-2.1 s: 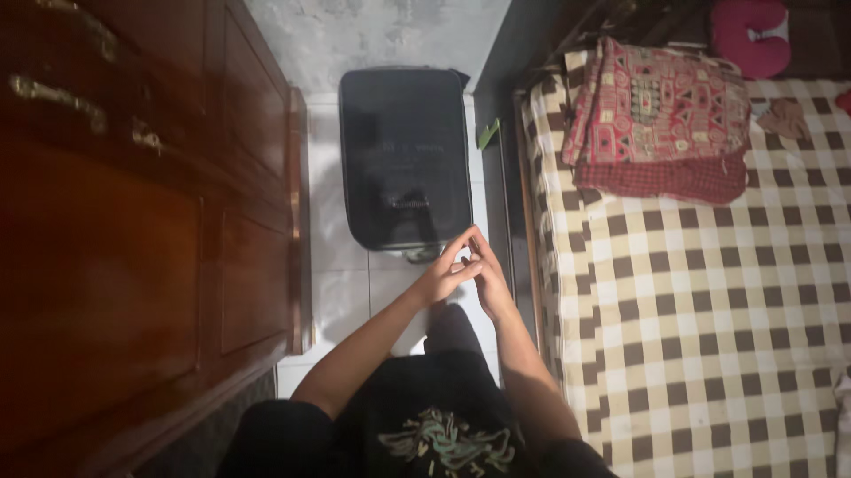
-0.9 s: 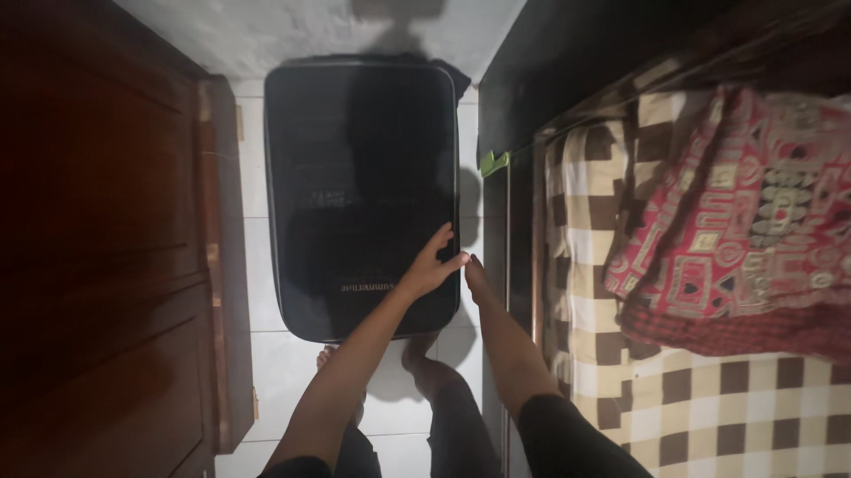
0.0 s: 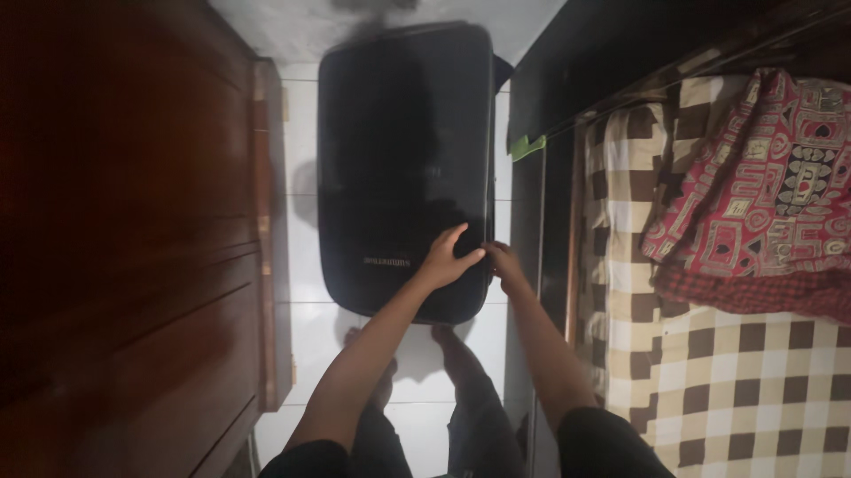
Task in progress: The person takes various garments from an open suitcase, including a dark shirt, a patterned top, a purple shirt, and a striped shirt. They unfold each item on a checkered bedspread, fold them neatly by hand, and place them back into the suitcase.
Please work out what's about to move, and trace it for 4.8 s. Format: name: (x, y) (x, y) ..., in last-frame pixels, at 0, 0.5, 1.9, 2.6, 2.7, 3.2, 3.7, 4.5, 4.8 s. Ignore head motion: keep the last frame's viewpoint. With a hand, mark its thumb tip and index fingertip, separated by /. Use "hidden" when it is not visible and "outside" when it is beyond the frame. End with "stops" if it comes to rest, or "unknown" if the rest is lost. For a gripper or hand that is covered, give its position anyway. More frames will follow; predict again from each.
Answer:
black suitcase: (406, 175) (342, 193) (325, 206) stops
dark gray garment: hidden hidden (387, 254) (403, 260) (397, 261) (398, 315) outside outside outside
left hand: (480, 255)/(464, 225) (340, 283)/(305, 245) (405, 289)/(396, 258) (399, 264)/(397, 264) (398, 252)/(400, 257) (411, 299)/(403, 279) outside/(424, 431) outside outside
right hand: (485, 245)/(485, 244) (348, 263)/(355, 259) (406, 255)/(402, 253) (412, 267)/(419, 269) (404, 260)/(408, 264) (421, 288)/(427, 266) outside outside outside

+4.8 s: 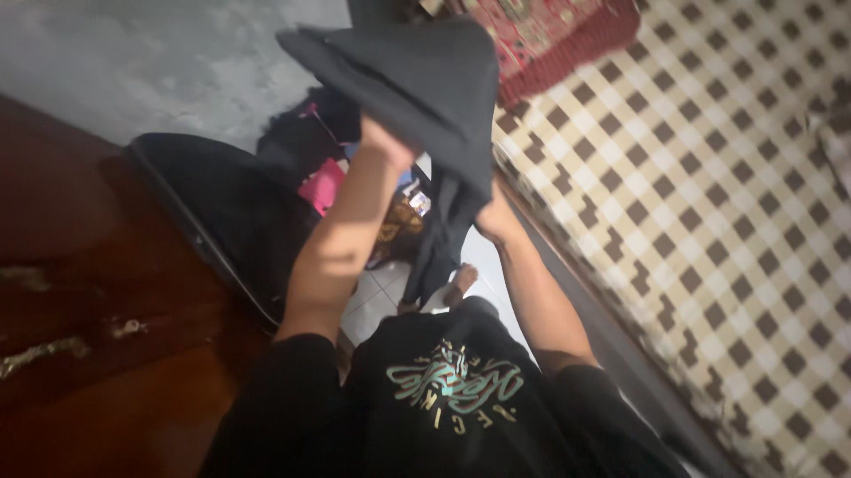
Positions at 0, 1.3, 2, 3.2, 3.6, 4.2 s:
dark gray garment: (425, 106) outside outside outside outside (825, 91)
left hand: (385, 63)/(426, 51) outside outside (814, 101)/(821, 74) (799, 79)/(804, 74) outside
right hand: (459, 191)/(459, 164) outside outside outside outside outside

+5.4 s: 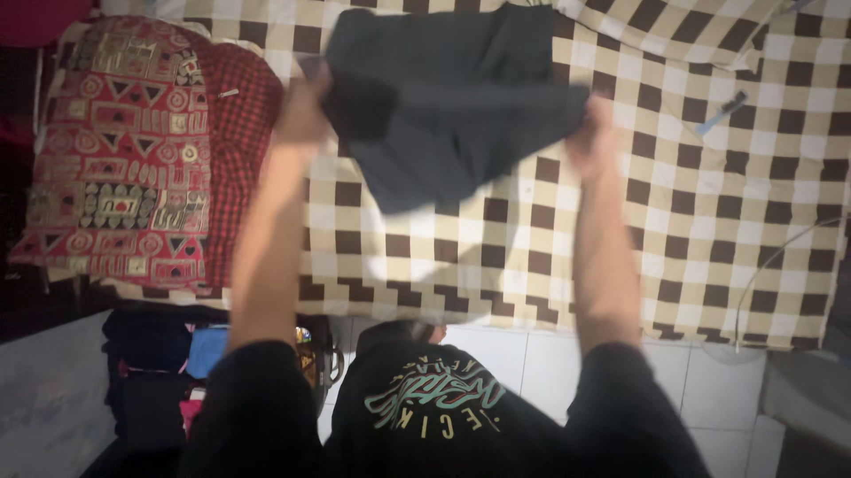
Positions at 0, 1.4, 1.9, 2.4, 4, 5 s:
dark gray garment: (443, 104) (419, 209) (387, 208) (342, 238) (435, 189) (480, 82)
left hand: (328, 81)/(333, 68) (366, 258)/(355, 255) (422, 211)/(409, 186) (258, 218)/(199, 211) (376, 135)/(360, 104) (338, 116)/(339, 85)
right hand: (595, 97)/(576, 89) (506, 270)/(513, 269) (428, 285)/(433, 254) (482, 247)/(475, 244) (581, 147)/(579, 149) (658, 138)/(669, 108)

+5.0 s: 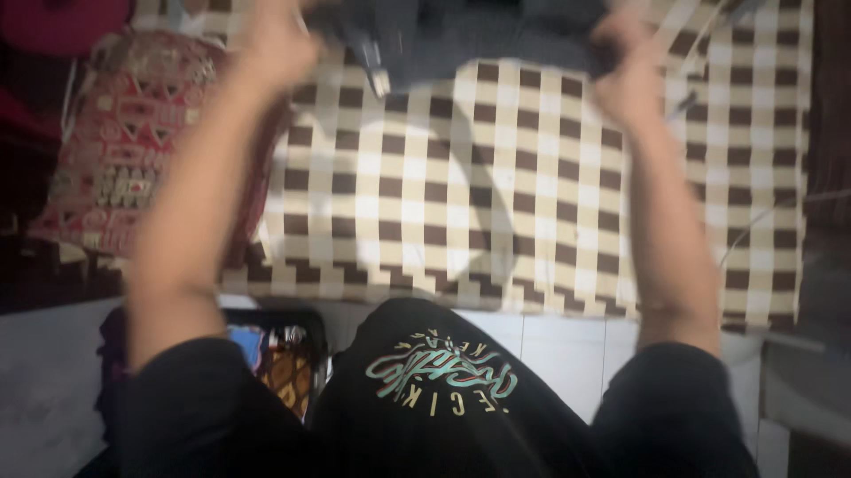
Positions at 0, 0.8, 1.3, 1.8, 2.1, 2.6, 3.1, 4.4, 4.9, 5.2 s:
dark gray garment: (452, 33) (413, 202) (410, 140) (413, 144) (410, 156) (404, 163) (401, 117) (424, 105) (443, 83) (427, 179)
left hand: (335, 70)/(336, 41) (357, 298)/(358, 281) (350, 157)/(334, 151) (356, 209)/(353, 210) (344, 234)/(328, 221) (325, 234)/(329, 223) (319, 92)/(321, 86) (388, 69)/(398, 80) (386, 106)/(384, 103) (386, 188)/(369, 184)
right hand: (602, 79)/(605, 47) (487, 302)/(475, 291) (482, 163)/(502, 157) (484, 209)/(486, 213) (494, 226)/(504, 220) (498, 226)/(499, 218) (482, 88)/(487, 84) (463, 124)/(457, 120) (489, 143)/(487, 126) (457, 214)/(461, 208)

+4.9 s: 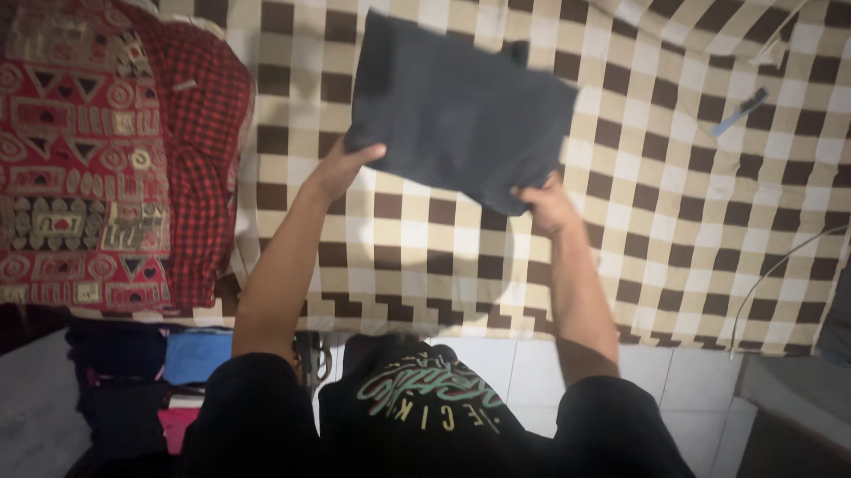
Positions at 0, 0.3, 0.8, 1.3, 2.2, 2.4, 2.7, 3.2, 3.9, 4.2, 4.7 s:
dark gray garment: (459, 113) (429, 208) (435, 198) (434, 206) (437, 201) (433, 206) (422, 201) (457, 239) (563, 309) (654, 281) (674, 291)
left hand: (382, 152)/(377, 133) (380, 227)/(359, 212) (390, 172)/(383, 162) (414, 165)/(406, 152) (378, 181)/(385, 197) (362, 188)/(350, 188) (380, 240)/(388, 248) (426, 264)/(439, 243) (536, 279)/(553, 280) (593, 268)/(607, 277) (663, 281)/(660, 283)
right hand: (514, 194)/(512, 166) (466, 255)/(469, 241) (498, 199)/(500, 201) (468, 190)/(478, 184) (490, 231)/(495, 229) (495, 236)/(503, 240) (463, 231)/(465, 229) (461, 309)/(457, 284) (598, 330)/(576, 312) (638, 318)/(632, 292) (729, 332)/(711, 311)

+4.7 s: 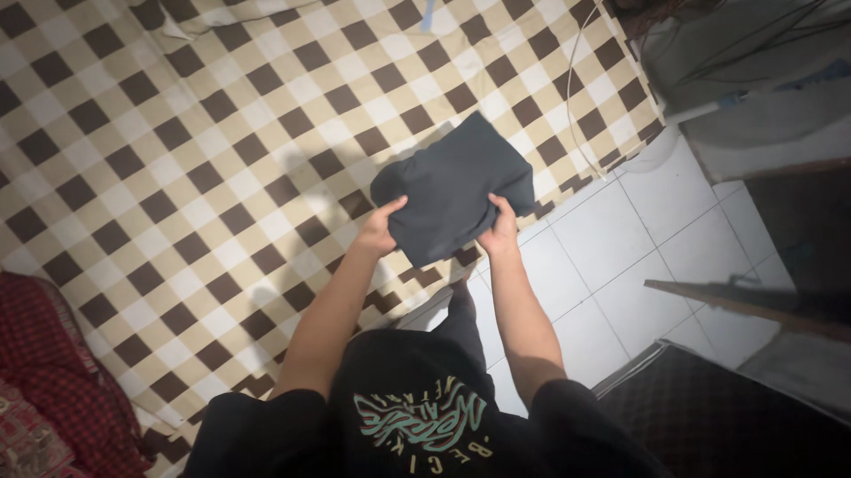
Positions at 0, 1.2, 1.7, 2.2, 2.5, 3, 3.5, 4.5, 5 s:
dark gray garment: (452, 189) (506, 140) (503, 135) (497, 113) (501, 68) (501, 70) (501, 70) hidden hidden
thin white cable: (572, 66) (586, 41) (606, 18) outside outside outside hidden hidden hidden
left hand: (403, 197)/(417, 196) (472, 144)/(459, 146) (469, 125)/(458, 136) (469, 86)/(465, 87) (464, 58)/(446, 67) (440, 120)/(426, 123) (391, 237)/(382, 224) outside outside
right hand: (494, 193)/(479, 184) (584, 142)/(585, 136) (655, 102)/(664, 98) (523, 99)/(530, 84) (532, 51)/(554, 16) (495, 94)/(498, 72) (395, 225)/(382, 221) outside outside

